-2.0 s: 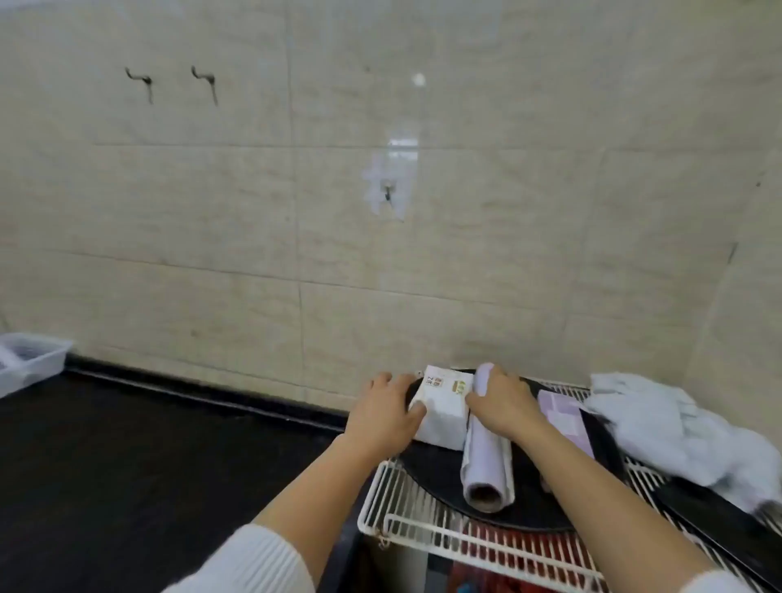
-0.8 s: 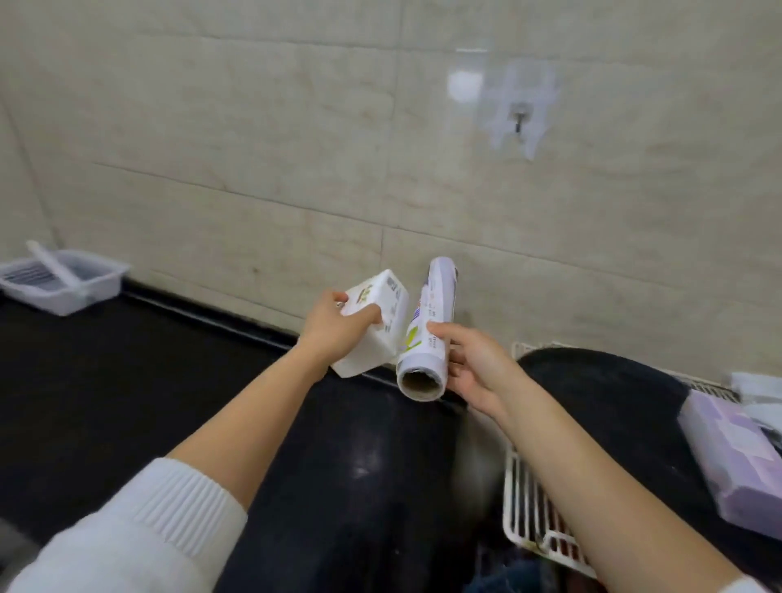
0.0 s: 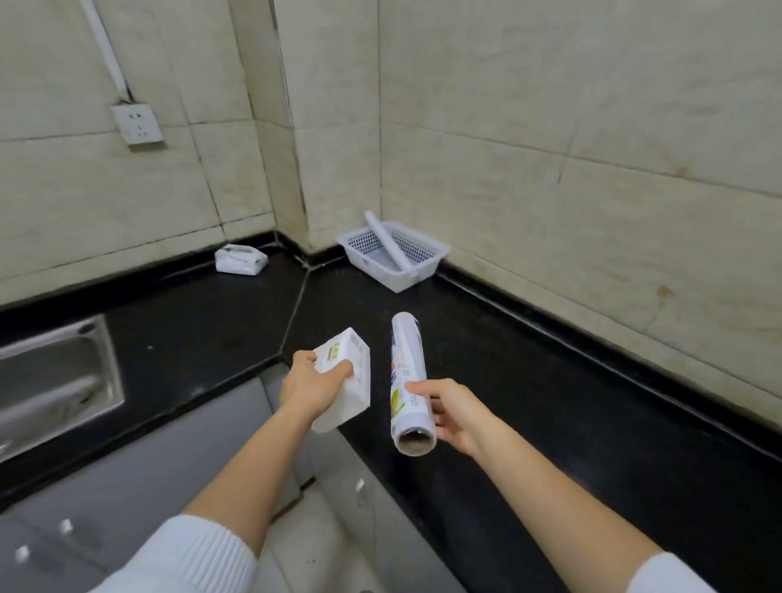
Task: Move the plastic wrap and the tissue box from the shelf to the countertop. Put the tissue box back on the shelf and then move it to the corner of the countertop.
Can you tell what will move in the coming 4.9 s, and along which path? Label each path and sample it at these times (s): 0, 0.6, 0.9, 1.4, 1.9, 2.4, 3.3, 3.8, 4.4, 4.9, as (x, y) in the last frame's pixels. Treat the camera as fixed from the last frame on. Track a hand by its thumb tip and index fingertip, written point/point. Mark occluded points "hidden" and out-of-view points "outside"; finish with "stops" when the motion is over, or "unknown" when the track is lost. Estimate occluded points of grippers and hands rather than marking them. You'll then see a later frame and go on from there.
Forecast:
white rectangular tissue pack: (343, 378) (298, 294) (290, 285) (277, 269) stops
thick roll of plastic wrap: (409, 383) (343, 305) (338, 302) (344, 309) (340, 304) stops
printed paper sleeve of the plastic wrap: (407, 383) (342, 304) stops
left hand: (347, 364)/(317, 355) (301, 287)/(282, 282) (292, 289)/(282, 274) (274, 278)/(271, 259) (319, 287)/(321, 265) (455, 394)/(472, 388) outside unknown
right hand: (404, 392)/(409, 394) (329, 308)/(347, 314) (323, 314)/(345, 313) (326, 307)/(359, 302) (337, 298)/(365, 298) (468, 422)/(504, 429) unknown

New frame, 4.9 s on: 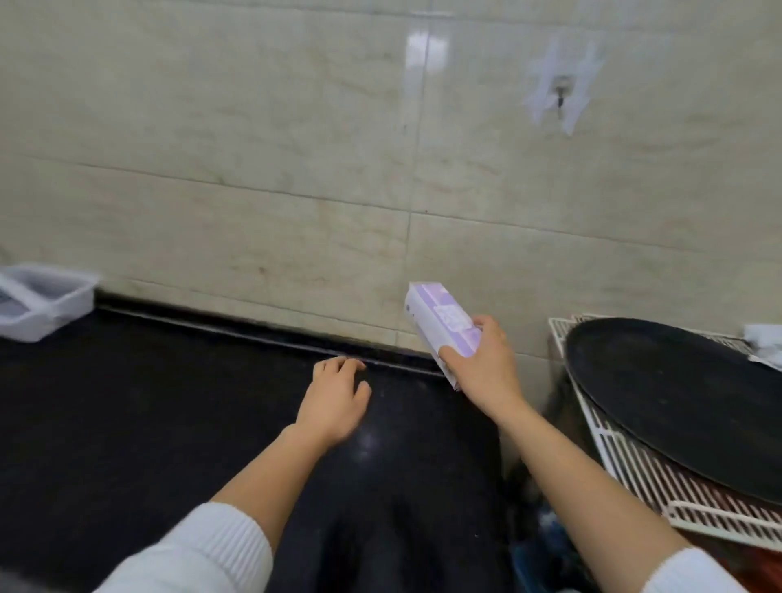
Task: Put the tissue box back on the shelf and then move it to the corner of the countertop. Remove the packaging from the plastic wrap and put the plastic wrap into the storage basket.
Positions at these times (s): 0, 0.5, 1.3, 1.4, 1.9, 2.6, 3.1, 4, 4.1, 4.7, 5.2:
purple cardboard box: (445, 330) (87, 424) outside outside outside outside stops
left hand: (363, 378)/(359, 361) (6, 463)/(18, 446) outside outside outside outside outside outside outside outside outside
right hand: (443, 348)/(467, 325) (95, 440)/(137, 409) outside outside outside/(1, 361) outside outside outside outside outside outside

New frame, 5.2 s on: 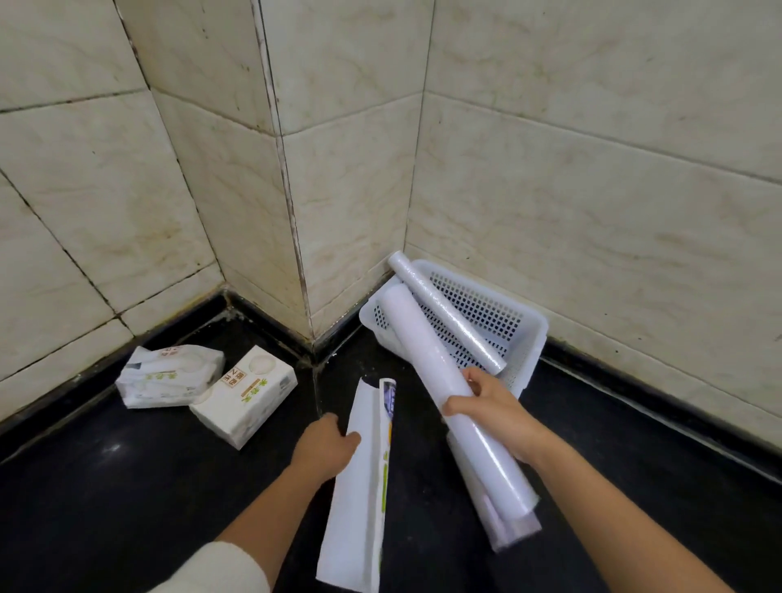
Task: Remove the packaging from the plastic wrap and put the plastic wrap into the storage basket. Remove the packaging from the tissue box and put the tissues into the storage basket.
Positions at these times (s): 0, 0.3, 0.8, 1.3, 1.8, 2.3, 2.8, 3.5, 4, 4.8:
thick roll of plastic wrap: (457, 399) (464, 282) (436, 325) (443, 320) stops
purple cardboard box: (499, 511) (499, 511) (499, 511) (499, 511) (481, 481) (462, 479) (455, 487) (454, 467) (449, 466) (446, 465)
clear plastic packet of tissues: hidden hidden hidden hidden hidden hidden hidden hidden (495, 449) (502, 467)
left hand: (357, 433)/(343, 423) (397, 351)/(378, 324) (421, 347)/(387, 316) (449, 393)/(437, 362) (475, 487)/(470, 474) (469, 517)/(437, 458) (458, 531)/(433, 469) (446, 513)/(432, 451) (445, 515)/(429, 453) (418, 500)/(437, 450)
right hand: (441, 411)/(447, 392) (452, 294)/(468, 274) (440, 335)/(448, 312) (485, 356)/(486, 352) (499, 495)/(488, 487) (492, 490)/(479, 465) (492, 443)/(480, 433) (513, 434)/(500, 448) (501, 466)/(489, 434) (497, 479)/(487, 472)

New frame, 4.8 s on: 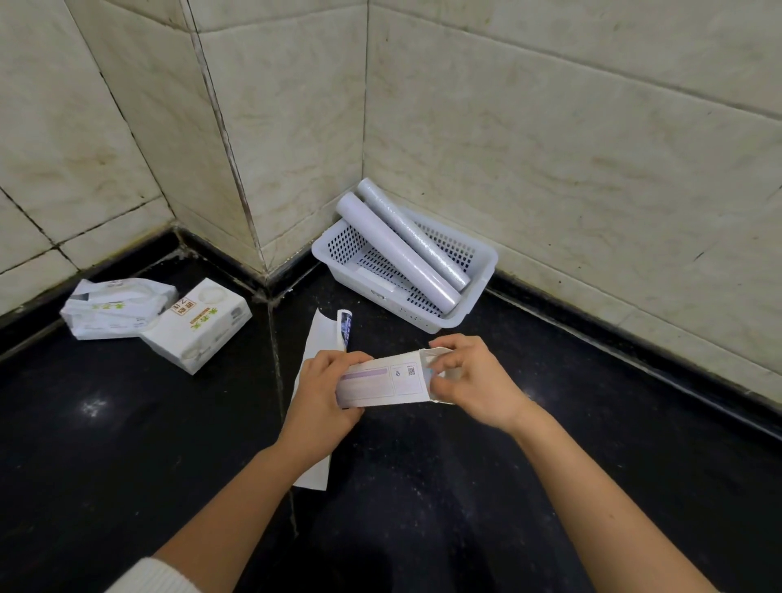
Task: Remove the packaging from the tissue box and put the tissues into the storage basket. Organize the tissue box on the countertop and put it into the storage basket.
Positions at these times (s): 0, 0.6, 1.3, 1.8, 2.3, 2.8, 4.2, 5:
white rectangular tissue pack: (197, 324) (197, 324) (197, 324) (197, 324) (197, 324) (197, 324) (196, 328) (188, 273)
crumpled soft white tissue pack: (116, 308) (116, 308) (116, 308) (116, 308) (116, 308) (116, 308) (140, 311) (160, 252)
purple cardboard box: (389, 379) (384, 362) (389, 344) (409, 374) (438, 415) (438, 415) hidden hidden
clear plastic packet of tissues: (434, 373) (455, 368) (473, 380) (513, 317) (433, 265) (412, 290) stops
left hand: (357, 405)/(373, 359) (348, 378)/(364, 334) (347, 360)/(369, 319) (360, 383)/(386, 340) (396, 319)/(385, 282) (377, 301)/(367, 268) (119, 332)/(116, 310) (136, 241)/(140, 241)
right hand: (428, 383)/(420, 378) (447, 370)/(449, 350) (443, 403)/(448, 372) (495, 331)/(493, 327) (437, 285)/(447, 275) (404, 299)/(417, 275) (201, 343)/(184, 303) (174, 269)/(179, 260)

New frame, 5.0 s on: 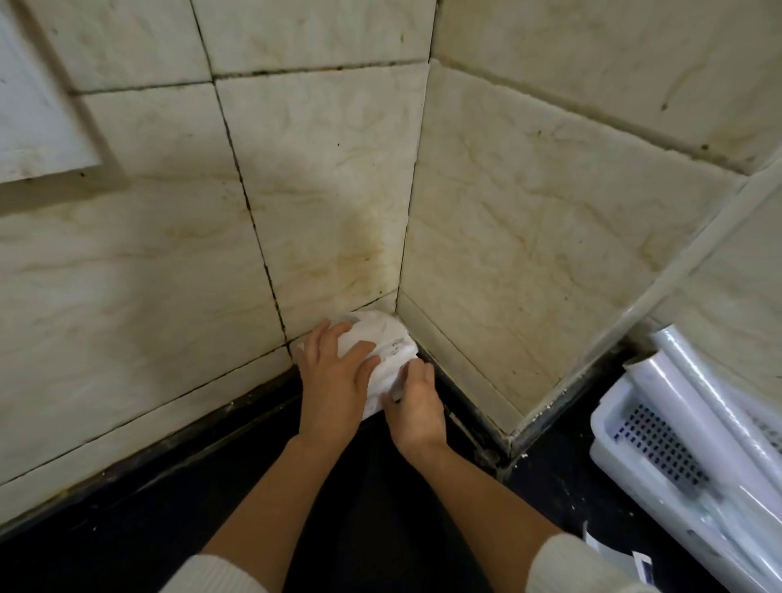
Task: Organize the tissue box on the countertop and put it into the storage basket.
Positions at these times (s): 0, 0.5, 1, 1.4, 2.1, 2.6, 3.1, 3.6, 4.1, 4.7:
white rectangular tissue pack: (393, 385) (374, 385) stops
thick roll of plastic wrap: (715, 455) (715, 455) (715, 455) (711, 449) outside (710, 407) (734, 415) stops
clear plastic packet of tissues: (748, 533) (748, 533) (748, 533) (748, 533) (748, 533) (748, 533) (748, 533) (719, 531) outside (665, 464)
thin shiny roll of plastic wrap: (727, 410) (727, 410) (727, 410) (727, 410) (727, 440) (713, 439) (707, 438) stops
left hand: (370, 358)/(370, 354) (478, 441)/(491, 408) (710, 536)/(673, 464) (703, 523)/(676, 459) (698, 431)/(730, 393) (681, 458)/(714, 430) (676, 443)/(690, 425) (660, 473)/(665, 473) (638, 477)/(649, 470) (641, 411)/(658, 395)
right hand: (392, 390)/(399, 379) (532, 488)/(538, 482) (779, 488)/(765, 475) (725, 490)/(722, 464) outside (739, 434)/(741, 408) outside (752, 587)/(746, 557) outside (668, 478)/(670, 461)

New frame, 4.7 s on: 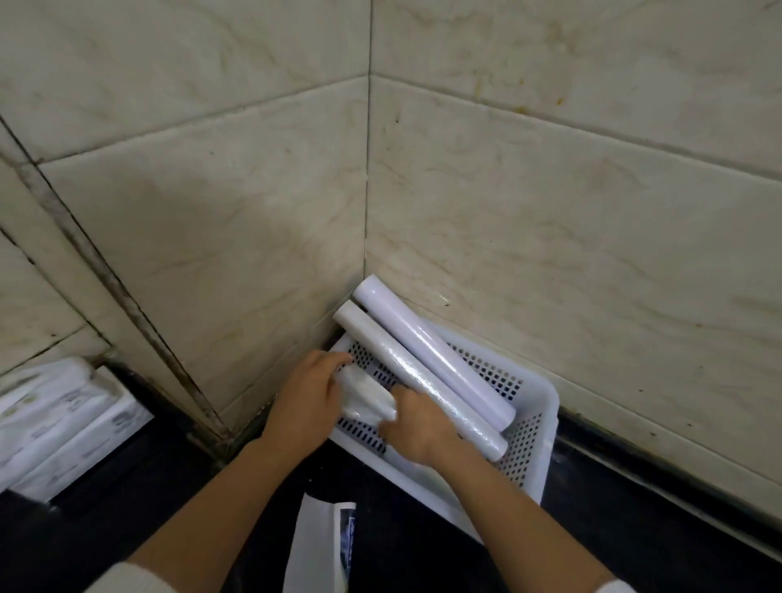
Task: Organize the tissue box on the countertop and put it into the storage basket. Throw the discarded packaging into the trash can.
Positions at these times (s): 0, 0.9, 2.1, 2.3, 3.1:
printed paper sleeve of the plastic wrap: (320, 547) (320, 547) outside outside hidden
clear plastic packet of tissues: (379, 410) (403, 443) (401, 430) (401, 430) hidden
left hand: (333, 373)/(351, 352) (343, 407)/(357, 382) outside outside unknown
right hand: (379, 422)/(385, 405) (401, 426)/(400, 405) outside outside unknown

